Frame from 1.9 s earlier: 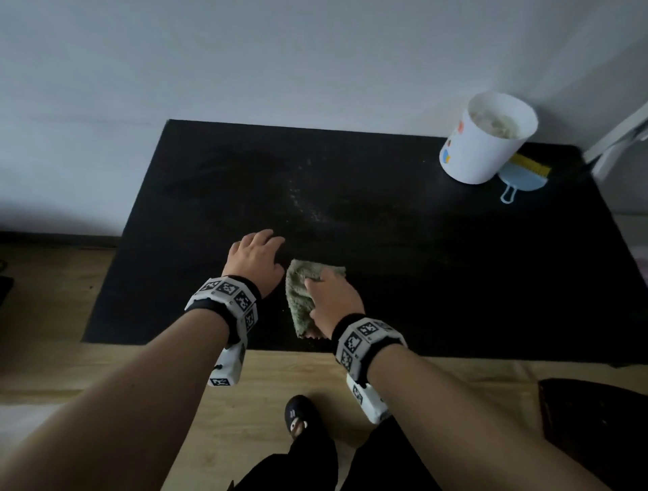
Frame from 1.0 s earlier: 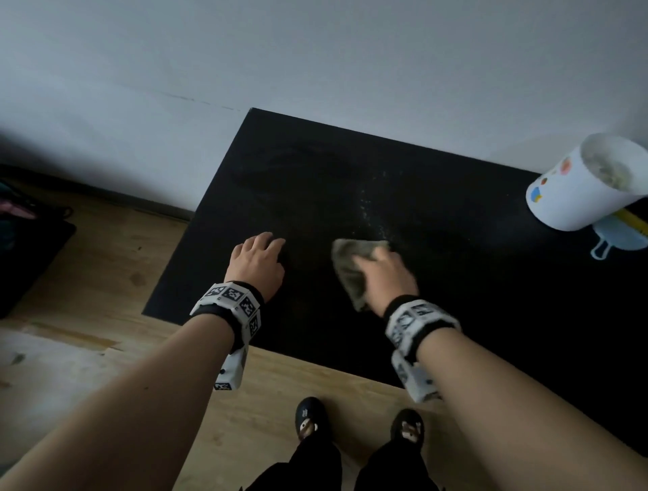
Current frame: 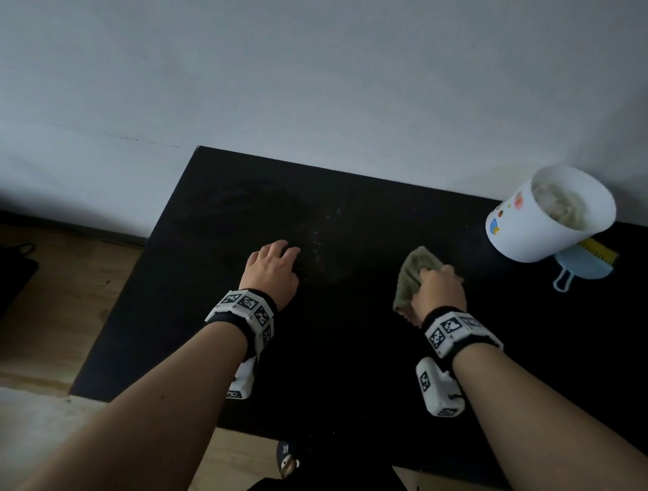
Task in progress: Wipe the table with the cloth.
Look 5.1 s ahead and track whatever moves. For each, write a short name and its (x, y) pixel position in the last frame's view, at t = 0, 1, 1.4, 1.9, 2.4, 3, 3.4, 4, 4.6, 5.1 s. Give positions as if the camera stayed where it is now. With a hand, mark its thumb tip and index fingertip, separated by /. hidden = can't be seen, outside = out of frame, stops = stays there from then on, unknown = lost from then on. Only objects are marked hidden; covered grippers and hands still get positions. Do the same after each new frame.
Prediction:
green cleaning cloth: (417, 278) (382, 274) (334, 267) (302, 258) (382, 234) (329, 214) (368, 202) (450, 207) (252, 189) (285, 175)
left hand: (294, 267)/(298, 240) (307, 258)/(311, 232) (273, 258)/(277, 232) (255, 252)/(256, 227) (268, 231)/(270, 207) (260, 217)/(260, 194) (286, 211)/(286, 189) (329, 206)/(330, 184) (209, 206)/(210, 183) (148, 201)/(154, 179)
right hand: (415, 292)/(421, 280) (386, 291)/(380, 263) (336, 274)/(333, 258) (306, 265)/(306, 251) (380, 244)/(382, 232) (327, 226)/(329, 207) (370, 212)/(367, 196) (442, 228)/(454, 203) (254, 205)/(251, 186) (284, 191)/(287, 168)

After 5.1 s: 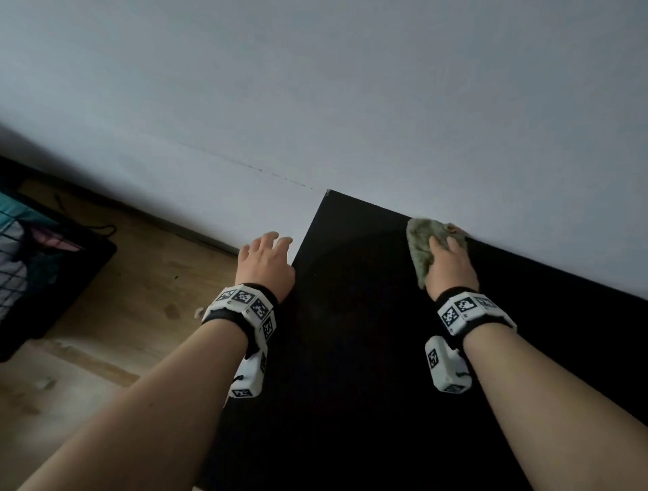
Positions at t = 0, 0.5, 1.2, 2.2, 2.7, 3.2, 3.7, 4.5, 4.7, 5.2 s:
green cleaning cloth: (430, 245) (330, 242) (381, 334) (505, 463) outside outside outside (286, 482) outside outside
left hand: (285, 261)/(289, 233) (274, 268)/(283, 237) (367, 320)/(376, 286) (449, 478)/(448, 424) outside/(478, 446) outside/(363, 438) (327, 475)/(339, 422) (240, 472)/(252, 418) (334, 487)/(344, 430) outside/(581, 477)
right hand: (429, 265)/(432, 234) (339, 267)/(327, 236) (382, 371)/(372, 332) outside/(495, 449) outside outside outside outside/(289, 461) outside outside

